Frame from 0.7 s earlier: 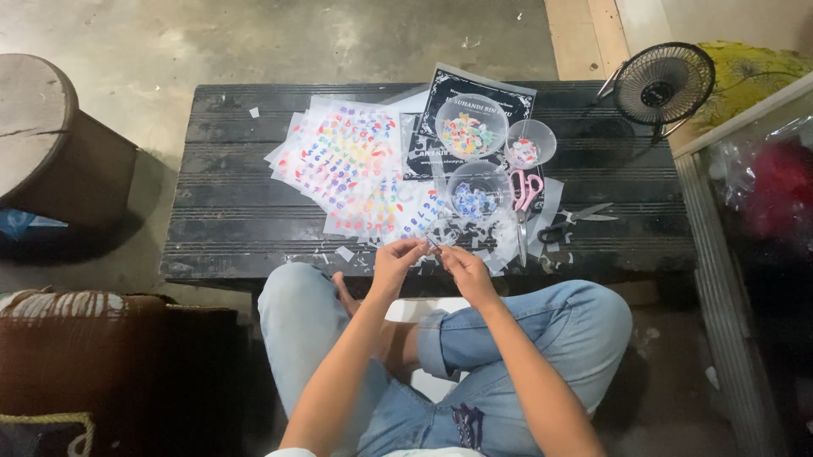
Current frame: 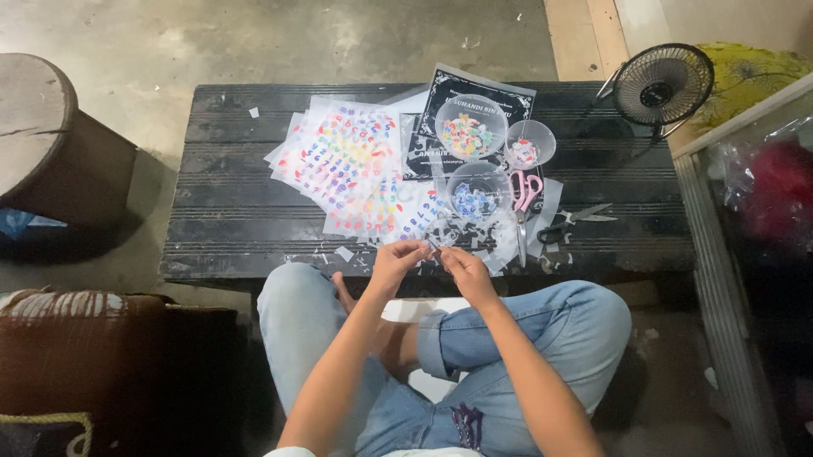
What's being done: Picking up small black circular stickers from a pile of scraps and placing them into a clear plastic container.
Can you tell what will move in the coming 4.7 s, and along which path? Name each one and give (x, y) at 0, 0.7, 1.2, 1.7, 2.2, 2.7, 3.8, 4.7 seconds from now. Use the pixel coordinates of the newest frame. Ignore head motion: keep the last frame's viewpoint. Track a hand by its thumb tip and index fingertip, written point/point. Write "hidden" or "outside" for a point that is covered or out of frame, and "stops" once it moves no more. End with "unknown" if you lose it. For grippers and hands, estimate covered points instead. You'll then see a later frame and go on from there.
small dark thread snips: (438, 251) (456, 257) (452, 255) (457, 249) (454, 248) (454, 251) (456, 253) (448, 256)
small translucent sticker piece: (427, 246) (435, 260) (438, 261) (437, 256) (434, 256) (434, 254) (427, 258) (426, 262)
left hand: (430, 250)/(430, 246) (437, 273)/(441, 251) (439, 275)/(441, 248) (432, 258)/(432, 248) (430, 256)/(432, 255) (429, 254)/(431, 254) (424, 262)/(425, 260) (424, 264)/(423, 264)
right hand: (444, 250)/(435, 249) (438, 254)/(439, 258) (436, 262)/(438, 263) (448, 256)/(445, 262) (443, 257)/(440, 263) (439, 258)/(440, 264) (443, 259)/(443, 263) (435, 265)/(435, 266)

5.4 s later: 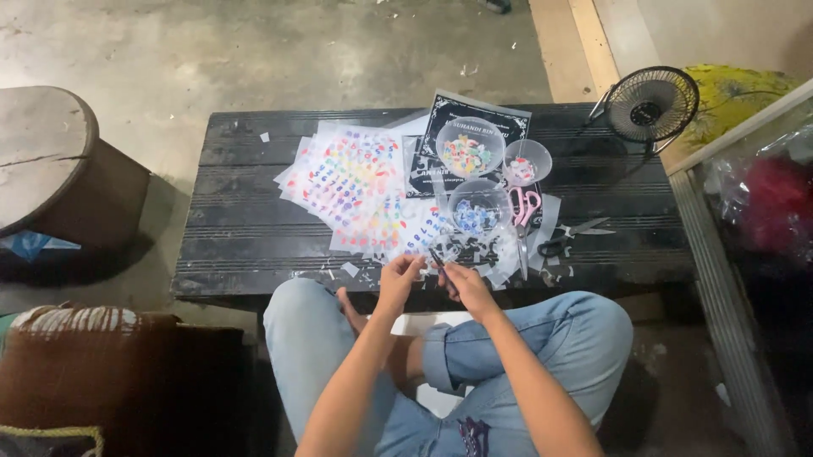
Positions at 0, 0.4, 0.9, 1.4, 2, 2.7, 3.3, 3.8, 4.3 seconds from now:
small translucent sticker piece: (422, 259) (426, 258) (430, 260) (430, 261) (435, 265) (437, 274) stops
left hand: (424, 257)/(425, 262) (429, 254)/(430, 259) (433, 259)/(433, 263) (432, 259)/(434, 261) (434, 267)/(433, 270) (442, 274)/(440, 277) stops

